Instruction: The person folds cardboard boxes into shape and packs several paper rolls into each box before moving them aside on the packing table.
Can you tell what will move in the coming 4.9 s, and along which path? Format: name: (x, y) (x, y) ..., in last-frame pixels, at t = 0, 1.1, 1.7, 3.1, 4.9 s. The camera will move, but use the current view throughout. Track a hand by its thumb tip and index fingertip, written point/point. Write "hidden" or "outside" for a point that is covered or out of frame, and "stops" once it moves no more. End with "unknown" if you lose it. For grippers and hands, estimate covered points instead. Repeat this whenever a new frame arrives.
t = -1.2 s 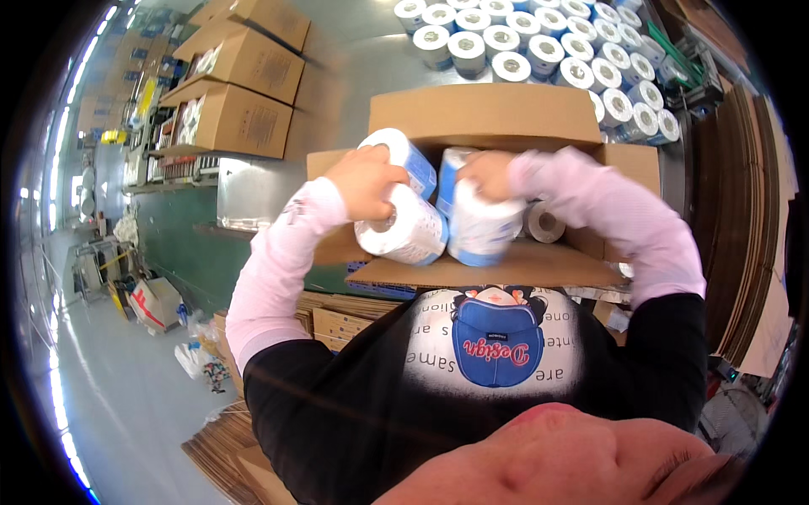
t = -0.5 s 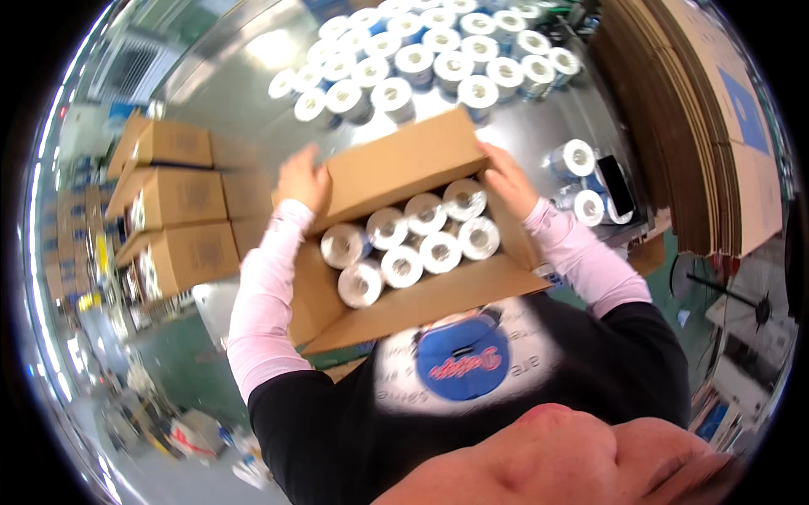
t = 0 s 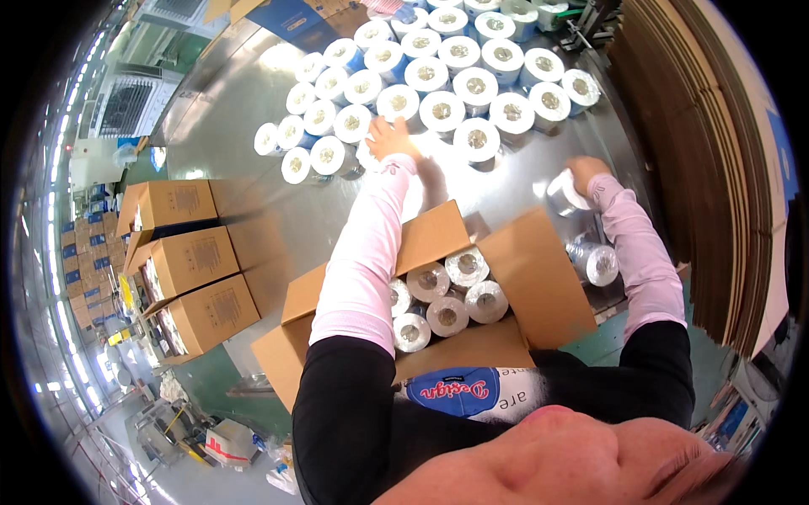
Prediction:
pair of blue-and-white wrapped paper rolls: (386, 131) (343, 177) (346, 356) (340, 354) hidden
pair of blue-and-white wrapped paper rolls: (569, 192) (539, 161) (385, 331) (376, 330) hidden
pair of blue-and-white wrapped paper rolls: hidden hidden (296, 210) (338, 155) (420, 306)
pair of blue-and-white wrapped paper rolls: hidden hidden hidden (501, 136) (455, 281)
left hand: (410, 142)/(401, 123) (319, 185)/(318, 171) (364, 347)/(367, 329) (306, 189)/(304, 168) (428, 130)/(412, 115)
right hand: (579, 177)/(568, 171) (544, 154)/(542, 139) (407, 342)/(385, 325) (540, 141)/(535, 129) (545, 176)/(548, 157)

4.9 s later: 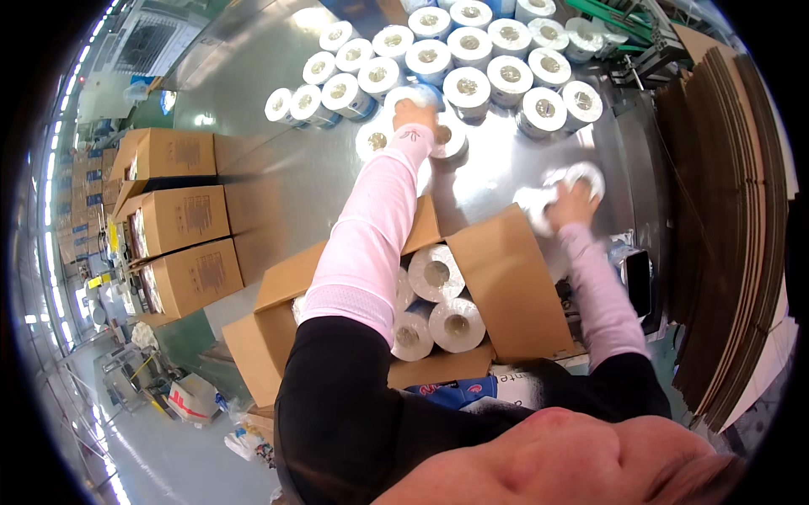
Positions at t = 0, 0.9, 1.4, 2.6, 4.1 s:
open brown cardboard box: (402, 303) (402, 303) (397, 297) (392, 301) (377, 302)
pair of blue-and-white wrapped paper rolls: (420, 116) (297, 359) (305, 364) hidden hidden
pair of blue-and-white wrapped paper rolls: (560, 197) (357, 312) (354, 330) (354, 330) hidden
pair of blue-and-white wrapped paper rolls: hidden (349, 179) (349, 179) (374, 128) (341, 358)
left hand: (444, 132)/(430, 113) (297, 368)/(301, 359) (330, 201)/(326, 171) (330, 146)/(336, 129) (359, 402)/(338, 367)
right hand: (554, 201)/(561, 182) (352, 359)/(326, 340) (433, 273)/(417, 243) (543, 207)/(543, 189) (399, 286)/(409, 278)

